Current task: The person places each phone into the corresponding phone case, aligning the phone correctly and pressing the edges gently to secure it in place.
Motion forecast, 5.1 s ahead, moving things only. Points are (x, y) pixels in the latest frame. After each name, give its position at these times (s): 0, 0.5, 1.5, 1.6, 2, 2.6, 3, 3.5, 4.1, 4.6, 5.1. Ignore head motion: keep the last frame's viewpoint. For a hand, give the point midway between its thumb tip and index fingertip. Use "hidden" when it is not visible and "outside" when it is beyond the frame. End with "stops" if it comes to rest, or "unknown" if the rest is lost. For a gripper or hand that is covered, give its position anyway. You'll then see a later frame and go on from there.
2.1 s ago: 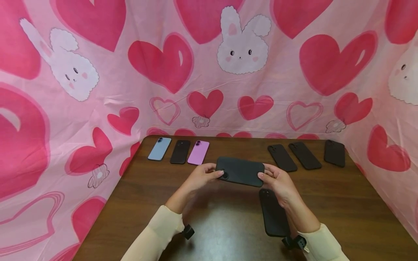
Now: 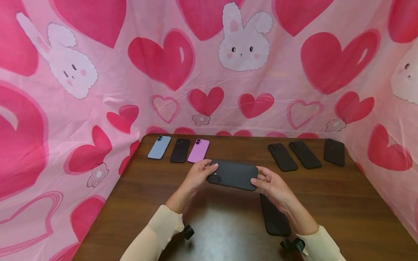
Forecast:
phone in black case: (233, 175) (238, 168) (239, 179) (240, 180) (241, 185) (243, 192) (242, 197) (242, 202) (244, 206) stops
left hand: (218, 168) (227, 165) (233, 175) (233, 176) (233, 181) (236, 190) (236, 196) (236, 203) (237, 207) stops
right hand: (251, 176) (256, 171) (248, 178) (249, 180) (249, 185) (251, 192) (252, 195) (252, 202) (253, 207) stops

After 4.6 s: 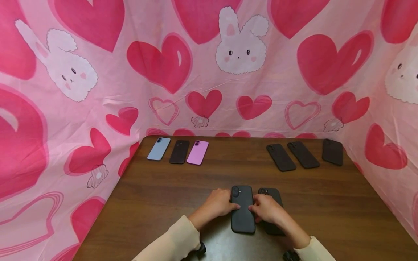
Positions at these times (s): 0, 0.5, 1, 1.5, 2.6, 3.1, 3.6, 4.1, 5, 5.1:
left hand: (235, 207) (235, 209) (235, 208) (233, 204) (208, 169) (201, 160) (198, 156) stops
right hand: (251, 209) (250, 209) (251, 208) (254, 198) (270, 176) (278, 167) (286, 161) (287, 156) (283, 158) (283, 158)

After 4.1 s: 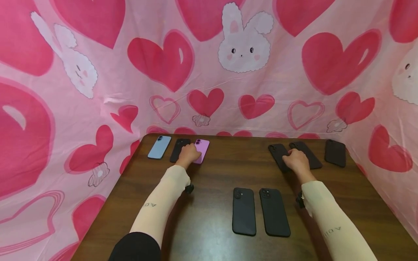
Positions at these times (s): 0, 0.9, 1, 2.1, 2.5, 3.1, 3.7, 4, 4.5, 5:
pink phone: (202, 150) (202, 150) (202, 149) (205, 152) (211, 158) (218, 164) (225, 167) stops
black phone case: (280, 157) (279, 155) (279, 155) (273, 153) (268, 156) (259, 160) (250, 165) (247, 165) (242, 166) (240, 168)
left hand: (197, 152) (199, 153) (199, 153) (204, 151) (210, 155) (218, 162) (224, 165) (227, 166) stops
right hand: (289, 155) (284, 158) (285, 158) (278, 151) (273, 155) (265, 161) (256, 165) (253, 166) (248, 167) (246, 169)

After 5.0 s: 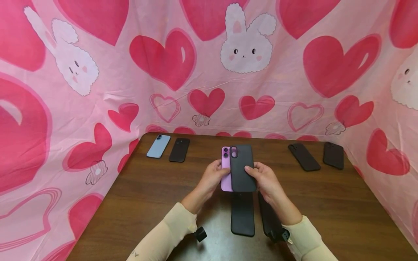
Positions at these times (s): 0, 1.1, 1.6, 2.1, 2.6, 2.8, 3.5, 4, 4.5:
pink phone: (227, 169) (237, 169) (236, 169) (235, 169) (231, 165) (229, 162) (228, 161) (233, 167) (235, 172)
black phone case: (243, 168) (239, 169) (236, 169) (235, 169) (231, 165) (229, 162) (228, 161) (233, 167) (235, 172)
left hand: (230, 166) (235, 166) (233, 165) (232, 164) (228, 161) (225, 159) (222, 156) (214, 158) (218, 161)
right hand: (246, 169) (242, 171) (243, 173) (243, 170) (239, 176) (239, 176) (246, 168) (254, 166) (255, 169)

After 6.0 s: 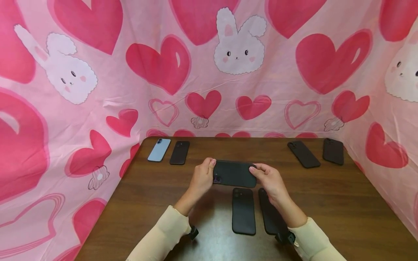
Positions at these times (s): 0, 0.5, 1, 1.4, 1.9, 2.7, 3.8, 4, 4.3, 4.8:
pink phone: (234, 174) (234, 172) (229, 166) (233, 164) (234, 163) (238, 172) (233, 193) (232, 196) (234, 186) (229, 182)
black phone case: (234, 174) (234, 172) (229, 166) (233, 164) (234, 163) (238, 172) (233, 193) (232, 196) (234, 186) (229, 182)
left hand: (215, 163) (216, 162) (211, 158) (217, 165) (219, 166) (220, 166) (223, 174) (225, 173) (223, 174) (222, 182)
right hand: (250, 169) (250, 167) (250, 170) (253, 170) (254, 170) (256, 164) (238, 188) (235, 191) (238, 183) (236, 182)

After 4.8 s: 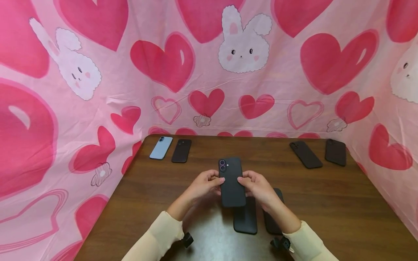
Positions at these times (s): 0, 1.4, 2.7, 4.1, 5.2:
pink phone: (232, 181) (217, 196) (218, 204) stops
black phone case: (232, 181) (217, 196) (218, 204) stops
left hand: (225, 181) (212, 195) (213, 199) (204, 177) (191, 157)
right hand: (239, 181) (227, 196) (227, 208) (254, 177) (284, 165)

